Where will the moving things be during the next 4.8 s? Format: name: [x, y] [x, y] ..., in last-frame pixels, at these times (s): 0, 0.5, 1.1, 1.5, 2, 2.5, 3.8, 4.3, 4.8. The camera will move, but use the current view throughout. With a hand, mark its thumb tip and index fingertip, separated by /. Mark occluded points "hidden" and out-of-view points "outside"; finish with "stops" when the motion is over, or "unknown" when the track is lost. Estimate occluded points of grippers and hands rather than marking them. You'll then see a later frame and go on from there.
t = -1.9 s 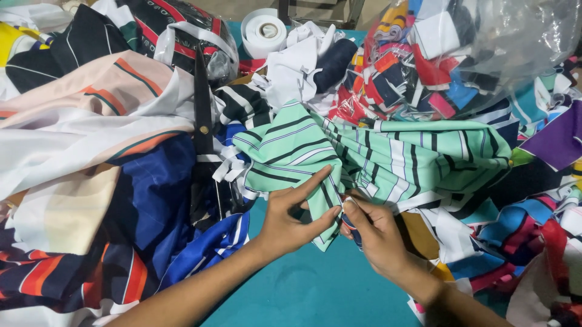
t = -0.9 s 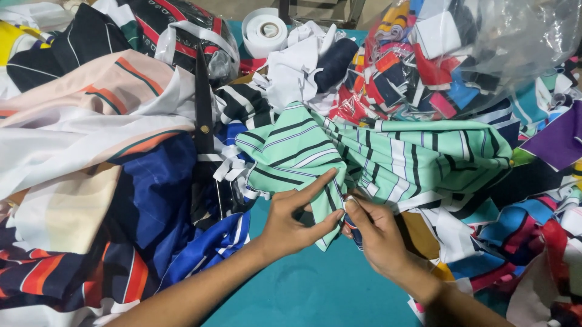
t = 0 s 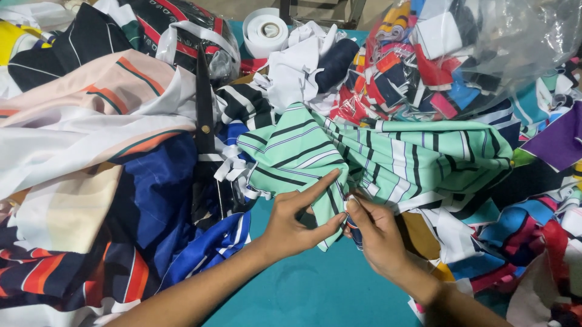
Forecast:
left hand: [343, 215]/[337, 172] [344, 213]/[332, 166] [343, 213]/[332, 166] [340, 209]/[327, 162] [339, 210]/[326, 163] [341, 212]/[329, 165] [344, 216]/[333, 169] [345, 219]/[336, 171] [327, 189]/[326, 165]

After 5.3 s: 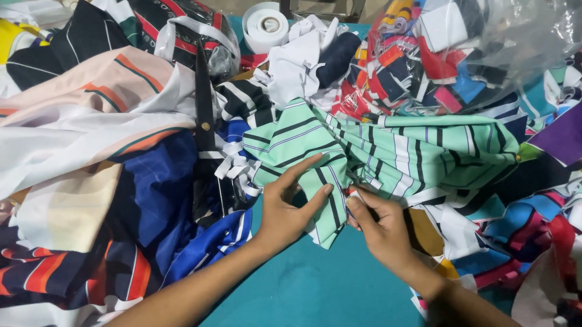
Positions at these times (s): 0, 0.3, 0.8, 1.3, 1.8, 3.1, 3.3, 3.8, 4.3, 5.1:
small thread snips with white and red grip: [358, 198] [366, 193] [378, 195] [378, 198] [358, 200] [355, 206] stops
left hand: [328, 188]/[321, 158] [324, 176]/[324, 159] [311, 169]/[309, 133] [323, 180]/[304, 136] [321, 181]/[316, 147] [324, 184]/[322, 154] [331, 188]/[328, 164] [334, 193]/[330, 169] [328, 187]/[323, 167] [330, 190]/[323, 174]
right hand: [351, 198]/[339, 206] [357, 190]/[349, 180] [356, 194]/[365, 210] [347, 209]/[358, 210] [337, 207]/[344, 208] [344, 211]/[337, 208] [346, 212]/[338, 203] [346, 209]/[336, 203] [339, 212]/[338, 191] [345, 210]/[342, 200]

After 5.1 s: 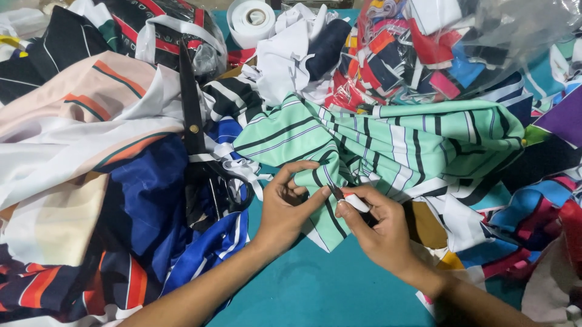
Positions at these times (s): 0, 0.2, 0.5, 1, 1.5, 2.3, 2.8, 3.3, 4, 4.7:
left hand: [326, 187]/[319, 170] [327, 188]/[319, 171] [327, 189]/[319, 173] [329, 190]/[319, 174] [330, 192]/[320, 174] stops

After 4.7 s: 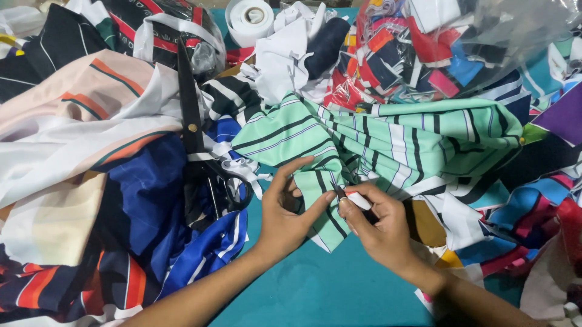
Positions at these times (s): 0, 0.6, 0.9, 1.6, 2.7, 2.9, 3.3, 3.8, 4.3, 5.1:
left hand: [329, 193]/[314, 160] [328, 190]/[317, 169] [328, 191]/[317, 170] [329, 193]/[317, 168] [329, 193]/[318, 167] [329, 193]/[318, 167] [326, 191]/[318, 166] [326, 189]/[317, 164] [324, 189]/[317, 164] [319, 185]/[313, 161]

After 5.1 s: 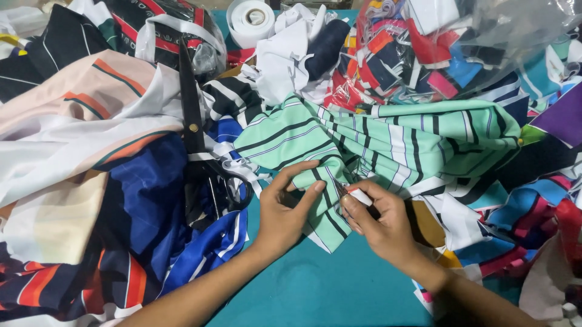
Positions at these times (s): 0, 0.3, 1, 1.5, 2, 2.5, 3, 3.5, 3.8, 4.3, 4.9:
left hand: [318, 185]/[313, 161] [321, 188]/[311, 159] [326, 190]/[315, 157] [331, 194]/[319, 157] [332, 198]/[321, 156] [336, 201]/[325, 155] [338, 203]/[327, 154] [321, 187]/[305, 154] [325, 196]/[304, 153] [331, 199]/[311, 149] [333, 201]/[313, 153]

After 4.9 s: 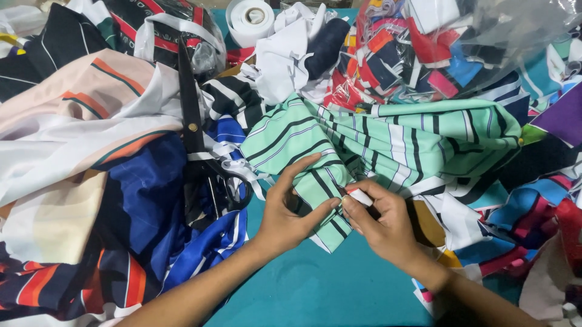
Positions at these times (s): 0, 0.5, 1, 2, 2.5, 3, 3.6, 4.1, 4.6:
small thread snips with white and red grip: [358, 197] [358, 197] [359, 198] [359, 196] [359, 196] [360, 196] [357, 196] [369, 192] [383, 180]
left hand: [334, 200]/[313, 152] [336, 201]/[317, 151] [340, 209]/[325, 157] [324, 191]/[299, 143] [326, 195]/[300, 146] [327, 195]/[301, 146] [318, 184]/[296, 146] [323, 192]/[330, 165] [318, 177]/[292, 129]
right hand: [347, 201]/[342, 198] [346, 201]/[341, 199] [345, 201]/[343, 200] [346, 200]/[342, 194] [347, 197]/[342, 196] [347, 198]/[342, 196] [343, 200]/[341, 195] [341, 205]/[347, 187] [362, 187]/[371, 190]

